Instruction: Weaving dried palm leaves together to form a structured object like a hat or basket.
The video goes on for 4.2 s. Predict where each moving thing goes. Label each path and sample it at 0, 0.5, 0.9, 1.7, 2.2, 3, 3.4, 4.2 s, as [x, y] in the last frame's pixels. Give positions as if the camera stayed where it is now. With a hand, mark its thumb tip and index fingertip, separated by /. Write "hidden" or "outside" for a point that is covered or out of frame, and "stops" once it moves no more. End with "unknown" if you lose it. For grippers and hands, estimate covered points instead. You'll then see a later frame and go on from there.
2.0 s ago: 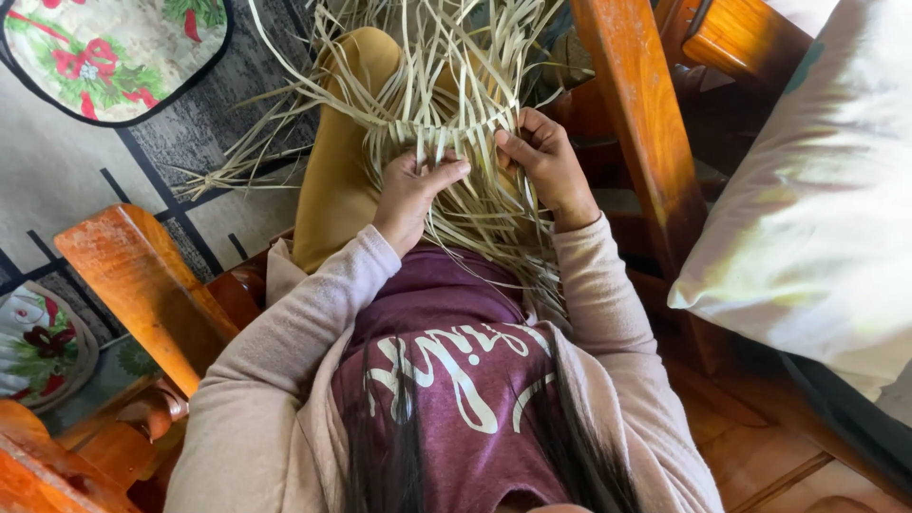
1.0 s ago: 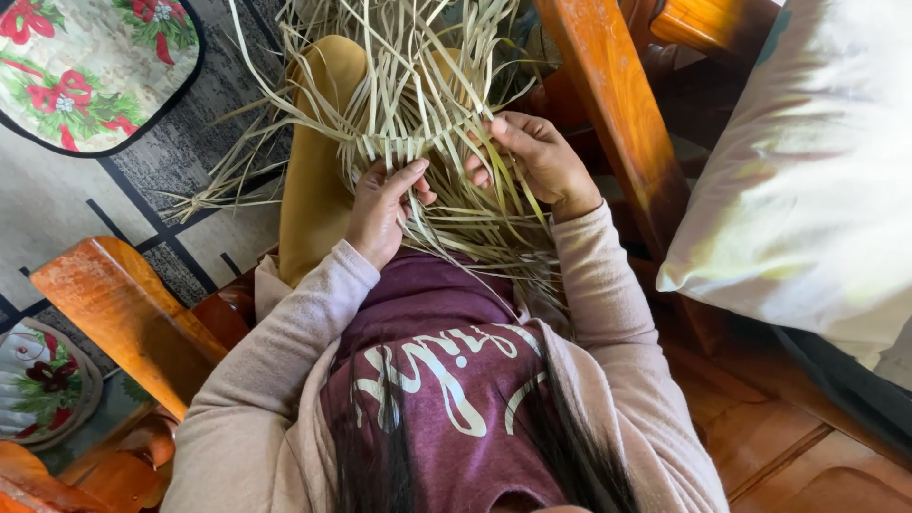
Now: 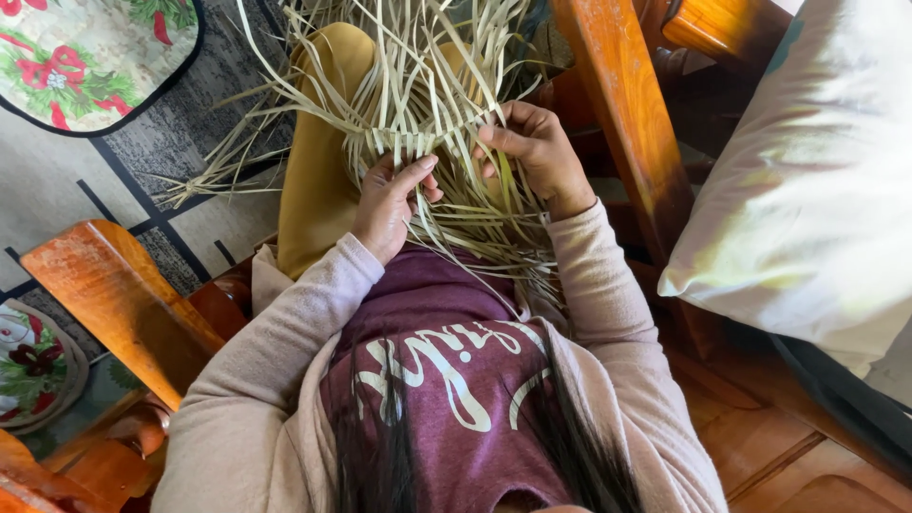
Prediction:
partly woven bundle of dried palm leaf strips: [430, 137] [430, 140] [427, 142] [425, 139] [425, 121] [421, 151] [409, 152] [416, 144]
left hand: [435, 161]/[431, 160] [439, 159]/[430, 161] [436, 159]/[429, 160] [436, 214]/[419, 201] [454, 148]/[461, 142] [345, 89]/[373, 97] [380, 160]/[377, 164] [400, 130]/[391, 138]
right hand: [481, 129]/[489, 132] [465, 145]/[474, 145] [462, 143]/[468, 149] [467, 143]/[469, 149] [471, 145]/[475, 152] [444, 155]/[451, 141] [441, 158]/[450, 149] [428, 132]/[448, 134]

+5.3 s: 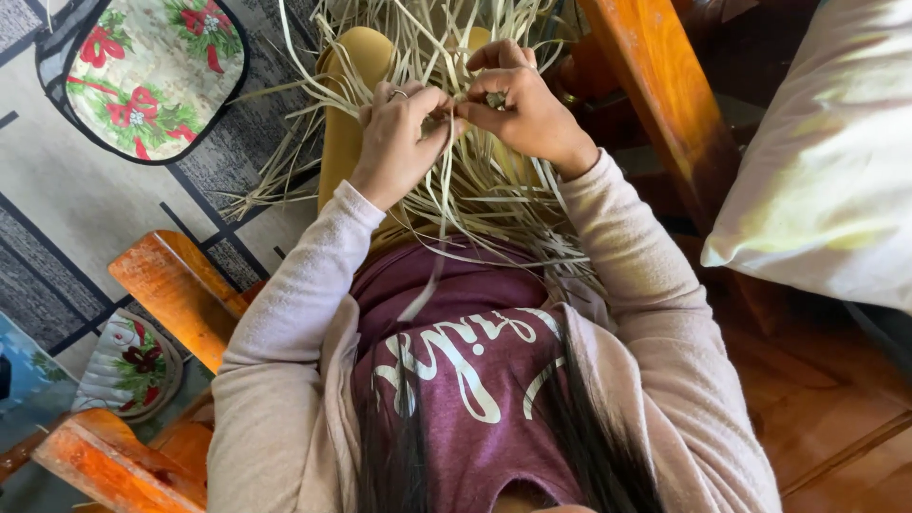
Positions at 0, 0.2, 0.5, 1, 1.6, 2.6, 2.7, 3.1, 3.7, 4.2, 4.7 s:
partly woven bundle of dried palm leaf strips: [446, 117] [448, 119] [449, 125] [457, 130] [436, 132] [443, 148] [447, 148] [453, 149] [462, 152] [461, 149] [452, 147]
left hand: [459, 124]/[446, 121] [460, 137]/[441, 123] [462, 132]/[452, 120] [469, 150]/[458, 144] [448, 124]/[435, 136] [425, 135]/[419, 137] [432, 146]/[431, 144] [445, 159]/[443, 145] [464, 157]/[458, 152] [457, 154]/[452, 150] [448, 143]/[445, 141]
right hand: [455, 113]/[467, 116] [452, 115]/[466, 118] [460, 134]/[465, 117] [463, 129]/[471, 129] [441, 127]/[455, 117] [462, 159]/[462, 153] [461, 157]/[466, 153] [460, 160]/[470, 157] [456, 136]/[480, 160] [460, 128]/[472, 140] [455, 151]/[469, 155]

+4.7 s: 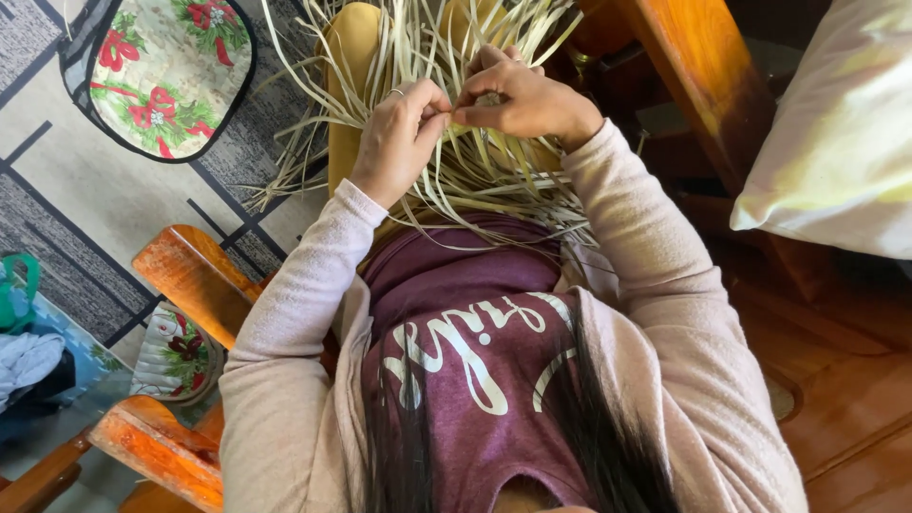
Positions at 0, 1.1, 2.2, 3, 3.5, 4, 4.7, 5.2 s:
partly woven bundle of dried palm leaf strips: [450, 120] [463, 128] [469, 122] [459, 126] [430, 127] [428, 127] [431, 109] [408, 110]
left hand: [446, 116]/[442, 114] [463, 134]/[457, 121] [471, 129]/[468, 118] [445, 124]/[443, 119] [386, 109]/[379, 100] [415, 119]/[408, 116] [409, 113]/[396, 120] [391, 112]/[393, 109]
right hand: [453, 124]/[469, 128] [476, 143]/[469, 139] [465, 116]/[494, 117] [460, 117]/[484, 128] [454, 124]/[490, 129] [455, 135]/[475, 129] [450, 99]/[470, 88] [378, 74]/[394, 86]

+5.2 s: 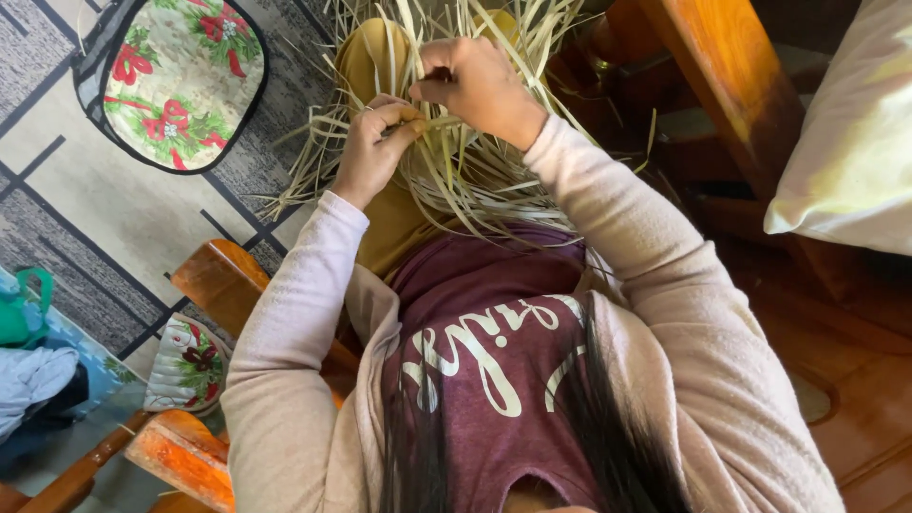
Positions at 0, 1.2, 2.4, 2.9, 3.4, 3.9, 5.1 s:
partly woven bundle of dried palm leaf strips: [445, 123] [431, 113] [445, 99] [433, 93] [438, 90] [430, 77] [426, 82]
left hand: [427, 125]/[428, 122] [426, 122]/[429, 121] [431, 120]/[433, 121] [424, 103]/[427, 122] [436, 116]/[428, 116] [418, 110]/[402, 117] [422, 96]/[417, 106]
right hand: [417, 88]/[433, 100] [422, 132]/[429, 123] [421, 107]/[422, 106] [438, 122]/[430, 111] [398, 24]/[422, 45] [390, 110]/[407, 107] [395, 23]/[431, 46]

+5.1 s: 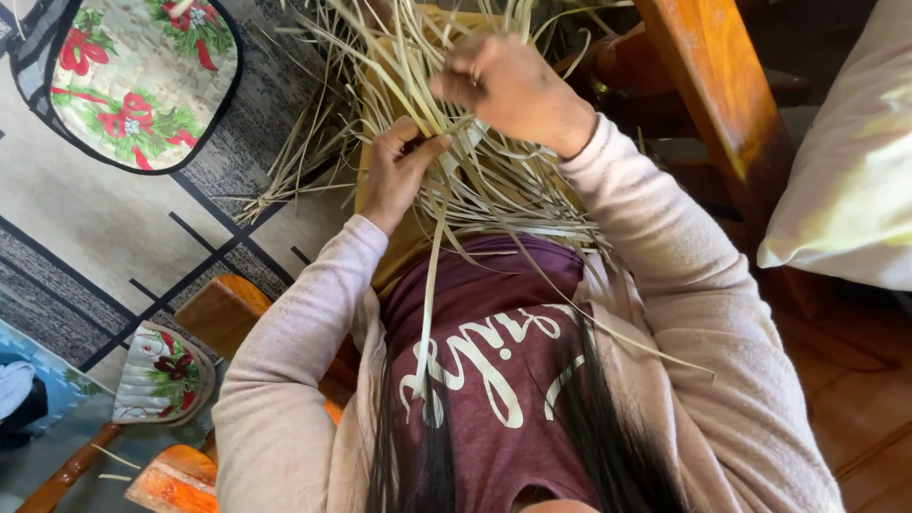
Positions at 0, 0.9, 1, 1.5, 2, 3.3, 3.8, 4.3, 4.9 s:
partly woven bundle of dried palm leaf strips: [459, 128] [471, 128] [475, 127] [469, 132] [478, 135] [481, 134] [490, 137] [492, 144] [484, 137]
left hand: [452, 140]/[445, 147] [451, 135]/[456, 142] [454, 138]/[459, 144] [476, 155]/[474, 139] [479, 148]/[474, 140] [477, 147]/[474, 142] [492, 149]/[489, 133] [495, 161]/[486, 154] [486, 141]/[484, 131]
right hand: [435, 74]/[469, 97] [464, 165]/[471, 164] [463, 170]/[478, 162] [470, 99]/[466, 113] [464, 118]/[490, 128] [475, 145]/[482, 132] [492, 117]/[510, 135] [490, 143]/[495, 137] [475, 114]/[483, 119]

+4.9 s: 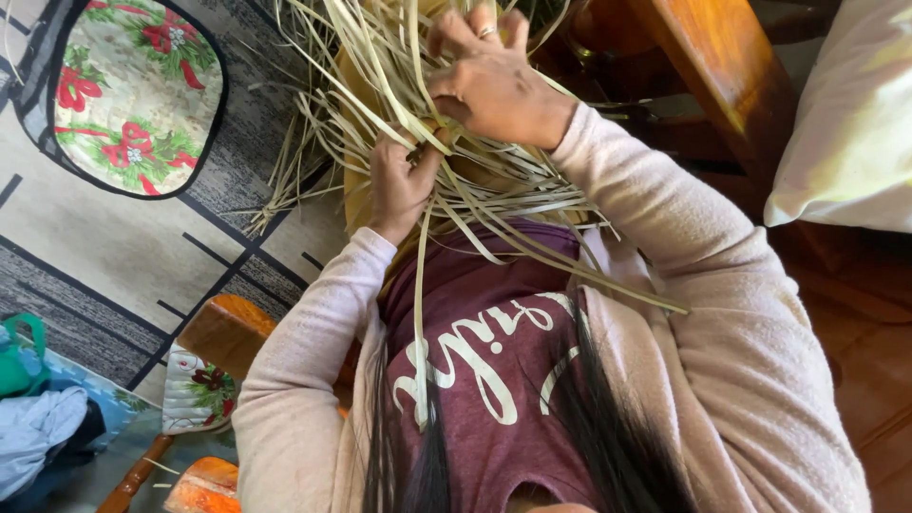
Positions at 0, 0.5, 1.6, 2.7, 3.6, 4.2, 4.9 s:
left hand: [450, 133]/[446, 122] [444, 132]/[443, 123] [441, 128]/[450, 142] [463, 150]/[459, 158] [457, 140]/[461, 140] [453, 128]/[455, 131] [465, 136]/[461, 146]
right hand: [436, 106]/[444, 110] [448, 88]/[460, 75] [428, 116]/[431, 116] [453, 115]/[456, 113] [453, 117]/[468, 111] [436, 169]/[443, 144] [467, 137]/[471, 124]

